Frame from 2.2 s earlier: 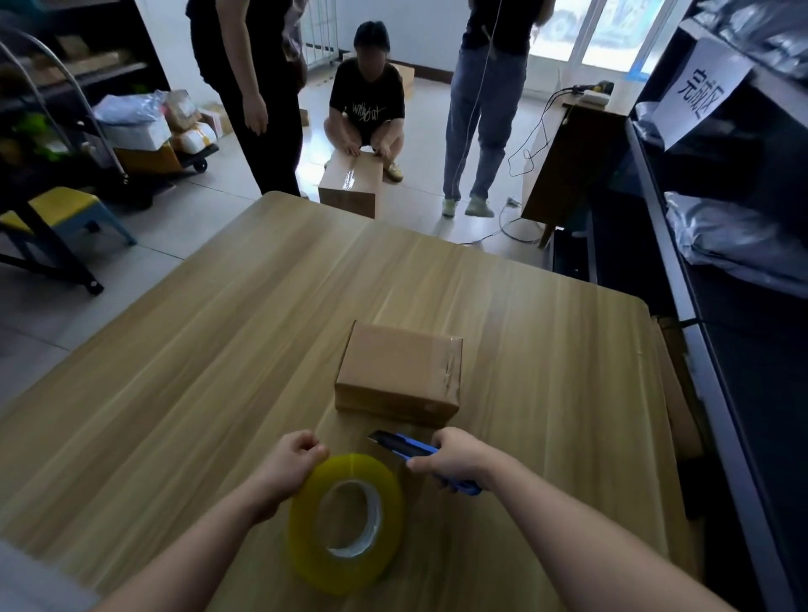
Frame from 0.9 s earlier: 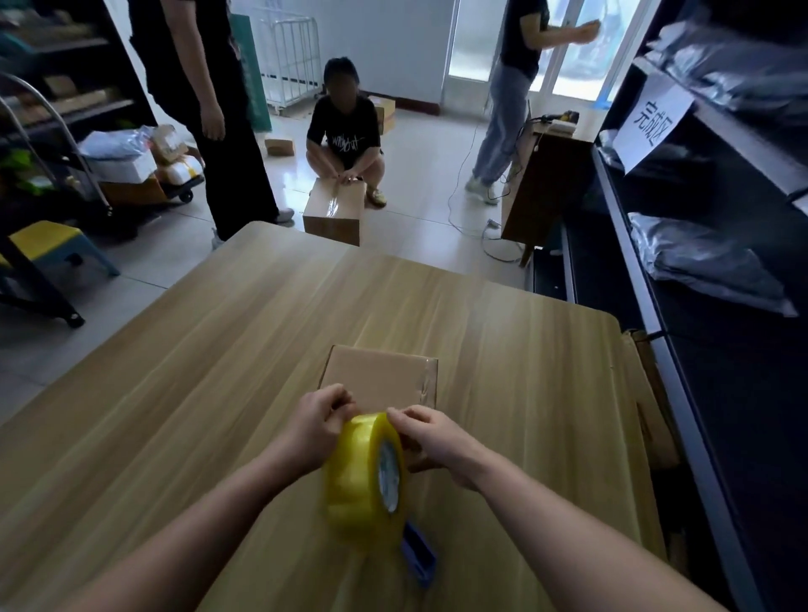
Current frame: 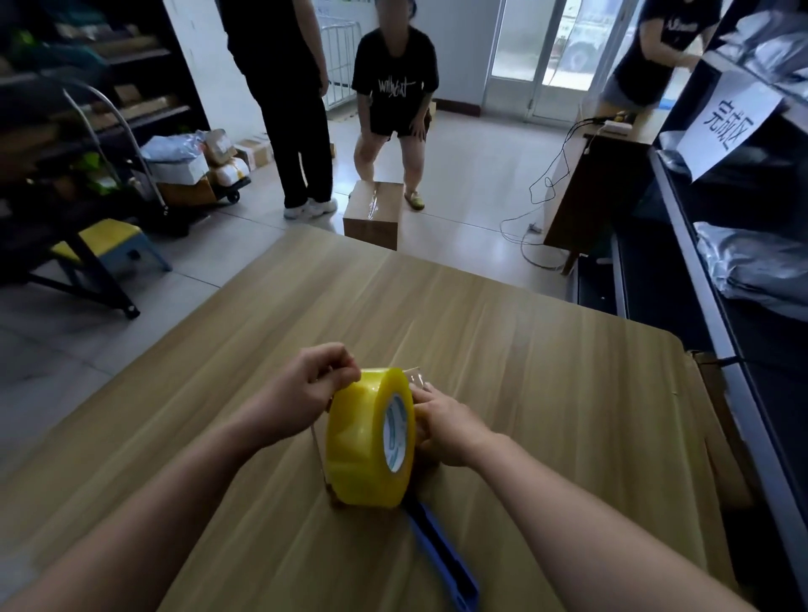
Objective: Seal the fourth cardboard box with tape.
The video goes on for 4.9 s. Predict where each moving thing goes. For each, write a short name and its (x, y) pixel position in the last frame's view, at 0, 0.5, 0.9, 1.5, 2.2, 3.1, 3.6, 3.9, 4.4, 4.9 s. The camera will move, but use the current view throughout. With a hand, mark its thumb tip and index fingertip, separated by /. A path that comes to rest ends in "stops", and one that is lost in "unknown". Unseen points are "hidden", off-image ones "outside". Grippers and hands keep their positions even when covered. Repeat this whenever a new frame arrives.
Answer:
small brown cardboard box: (369, 435) (342, 490) (348, 476) (348, 476) (348, 476) (348, 476) (348, 476) (348, 476) (346, 480) (346, 484)
yellowish roll of packing tape: (371, 437) (348, 414) (372, 380) (422, 406) (478, 510) (460, 513) (461, 519) (461, 523) (452, 530) (441, 528)
left hand: (356, 369)/(356, 382) (311, 351)/(316, 364) (332, 336)/(338, 346) (380, 354)/(378, 363) (352, 362)/(347, 372) (347, 382)/(340, 389) (349, 384)/(341, 388) (355, 391)/(347, 399) (355, 413)/(357, 417) (358, 417)/(360, 421)
right hand: (411, 433)/(392, 408) (402, 410)/(382, 390) (341, 388)/(370, 390) (383, 371)/(411, 389) (442, 431)/(465, 444) (436, 434)/(453, 456) (440, 439)/(458, 461) (439, 445)/(455, 463) (440, 453)/(451, 473) (434, 456)/(446, 467)

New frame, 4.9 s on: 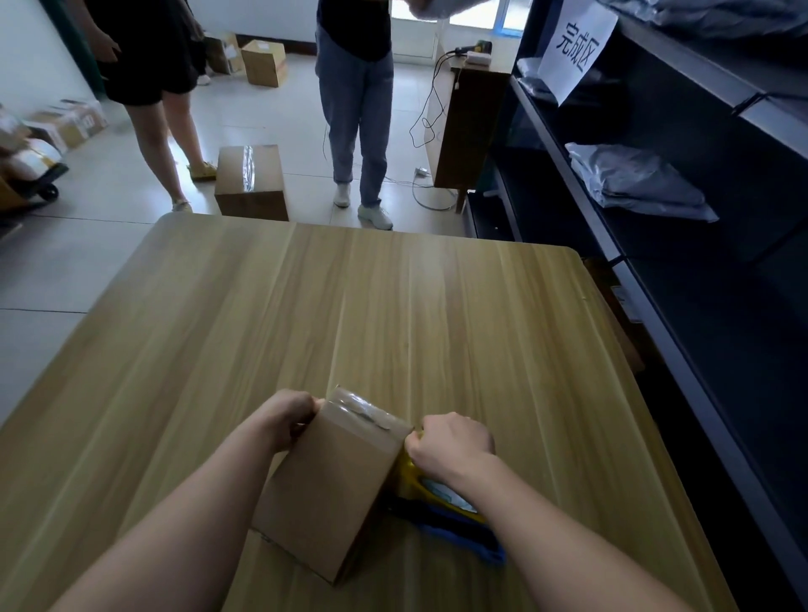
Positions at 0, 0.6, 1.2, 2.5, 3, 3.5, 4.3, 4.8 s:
small brown cardboard box: (331, 485) (341, 488) (346, 491) (295, 474) (287, 479) (283, 482) (275, 486) (276, 496)
yellowish roll of packing tape: (442, 488) (444, 487) (462, 480) (388, 387) (372, 399) (369, 407) (361, 412) (359, 416)
left hand: (323, 414)/(328, 418) (376, 396)/(334, 385) (414, 483)/(382, 385) (276, 432)/(284, 398) (261, 439)/(274, 406) (246, 446)/(269, 411) (248, 452)/(256, 397) (320, 448)/(296, 378)
right hand: (417, 425)/(428, 431) (416, 426)/(429, 441) (423, 429)/(450, 422) (413, 365)/(388, 330) (400, 379)/(380, 350) (393, 384)/(370, 353) (404, 422)/(377, 391) (394, 415)/(374, 386)

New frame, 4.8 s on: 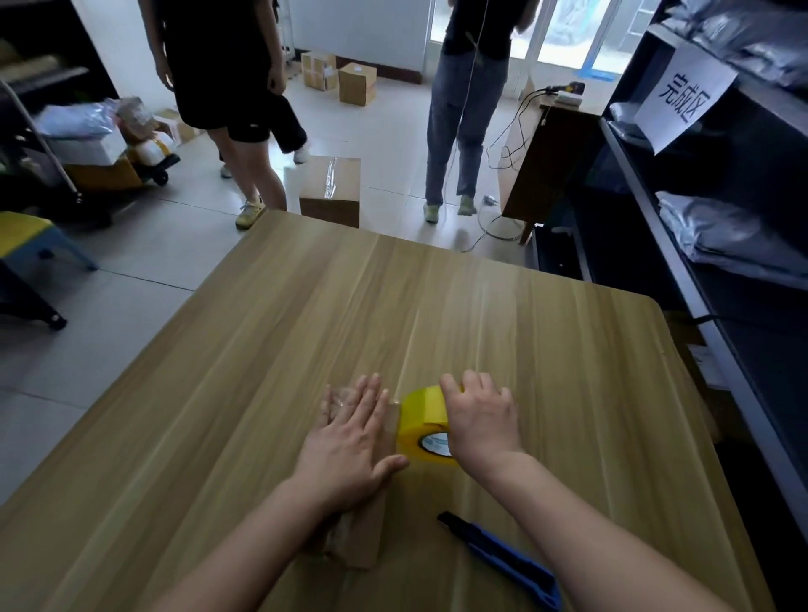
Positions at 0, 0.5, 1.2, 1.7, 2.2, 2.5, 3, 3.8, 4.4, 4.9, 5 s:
small brown cardboard box: (350, 486) (340, 483) (347, 484) (338, 494) (332, 497) (325, 501) (317, 498) (339, 489) (370, 484) (367, 472) (366, 474)
yellowish roll of packing tape: (433, 427) (423, 420) (422, 382) (447, 415) (447, 429) (436, 438) (427, 439) (427, 404) (464, 366) (483, 405) (480, 408)
left hand: (404, 449)/(381, 379) (385, 457)/(366, 381) (343, 452)/(338, 392) (323, 471)/(329, 406) (313, 475)/(326, 409) (304, 483)/(318, 418) (310, 465)/(296, 400) (377, 442)/(337, 387) (375, 437)/(360, 397) (348, 435)/(347, 392) (350, 440)/(346, 395)
right hand: (467, 433)/(452, 401) (436, 442)/(443, 381) (449, 378)/(450, 351) (479, 407)/(471, 372) (476, 428)/(475, 388) (465, 440)/(465, 399) (446, 433)/(460, 395) (430, 414)/(472, 352) (493, 361)/(492, 330) (517, 398)/(513, 364) (514, 402)/(510, 368)

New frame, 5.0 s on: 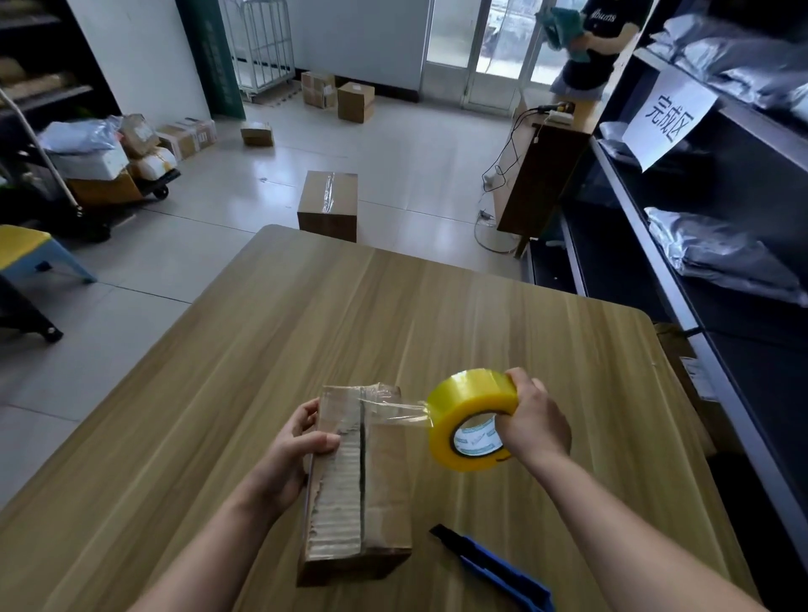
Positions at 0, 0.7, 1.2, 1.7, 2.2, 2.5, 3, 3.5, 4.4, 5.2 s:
small brown cardboard box: (357, 486) (330, 497) (332, 489) (328, 497) (292, 484) (287, 480) (262, 448) (260, 438) (253, 444) (253, 444)
yellowish roll of packing tape: (472, 420) (464, 404) (472, 410) (450, 433) (411, 454) (394, 464) (351, 490) (333, 498) (358, 517) (350, 521)
blue and black utility knife: (495, 569) (495, 569) (495, 569) (495, 569) (495, 569) (495, 569) (495, 569) (495, 569) (494, 580) (340, 430)
left hand: (341, 452)/(340, 407) (324, 459)/(330, 416) (324, 468)/(326, 408) (313, 473)/(319, 424) (300, 449)/(295, 396) (360, 471)/(333, 403) (295, 446)/(311, 390) (278, 471)/(292, 411) (354, 500)/(333, 466) (345, 476)/(328, 465)
right hand: (505, 414)/(501, 380) (495, 405)/(495, 360) (503, 404)/(501, 363) (480, 431)/(477, 390) (456, 473)/(443, 428) (410, 466)/(420, 427) (361, 522)/(372, 452) (321, 536)/(352, 445) (458, 570)/(470, 534) (317, 450)/(321, 390)

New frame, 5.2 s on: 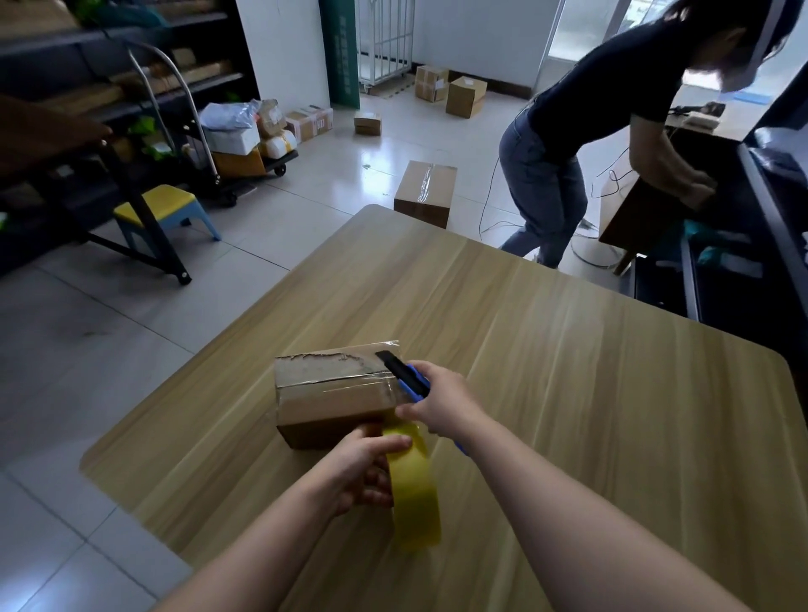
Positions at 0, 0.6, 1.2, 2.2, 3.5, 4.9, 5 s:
yellowish roll of packing tape: (412, 485) (405, 517) (398, 515) (395, 517) (391, 528) (396, 537) (396, 539)
blue and black utility knife: (420, 394) (398, 385) (449, 415) (469, 409) (404, 435) (428, 444) (428, 445)
left hand: (414, 440)/(398, 429) (407, 459)/(386, 440) (406, 453)/(395, 441) (403, 458)/(392, 443) (406, 477)/(401, 451) (419, 499)/(414, 457) (419, 500)/(414, 456)
right hand: (391, 411)/(403, 359) (402, 391)/(394, 363) (413, 419)/(436, 417) (427, 420)/(454, 401) (385, 449)/(386, 434) (415, 454)/(407, 444) (414, 458)/(408, 450)

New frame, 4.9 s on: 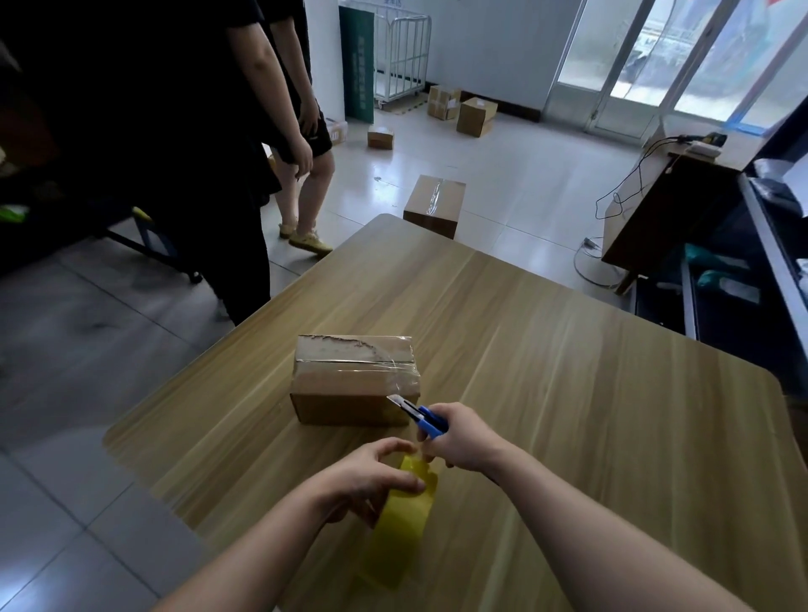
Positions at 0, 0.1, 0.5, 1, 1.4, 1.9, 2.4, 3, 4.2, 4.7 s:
small brown cardboard box: (355, 380) (355, 380) (355, 380) (355, 380) (355, 380) (355, 380) (361, 378) (374, 405) stops
yellowish roll of packing tape: (400, 520) (401, 521) (406, 512) (441, 512) (420, 523) stops
blue and black utility knife: (437, 428) (436, 429) (458, 442) (494, 473) (497, 515) (499, 523) (495, 517) stops
left hand: (424, 483)/(419, 447) (424, 484)/(420, 446) (427, 485)/(425, 433) (425, 495)/(434, 454) (409, 481)/(399, 494) (405, 440)/(395, 438) (354, 394)/(334, 343) (363, 359)/(336, 360) (452, 435)/(449, 380) (464, 405)/(442, 354)
right hand: (421, 444)/(413, 434) (420, 447)/(415, 440) (426, 444)/(428, 435) (459, 449)/(473, 459) (464, 490)/(481, 494) (475, 472)/(477, 470) (413, 384)/(413, 374) (422, 371)/(420, 376) (450, 397)/(434, 394) (472, 406)/(454, 403)

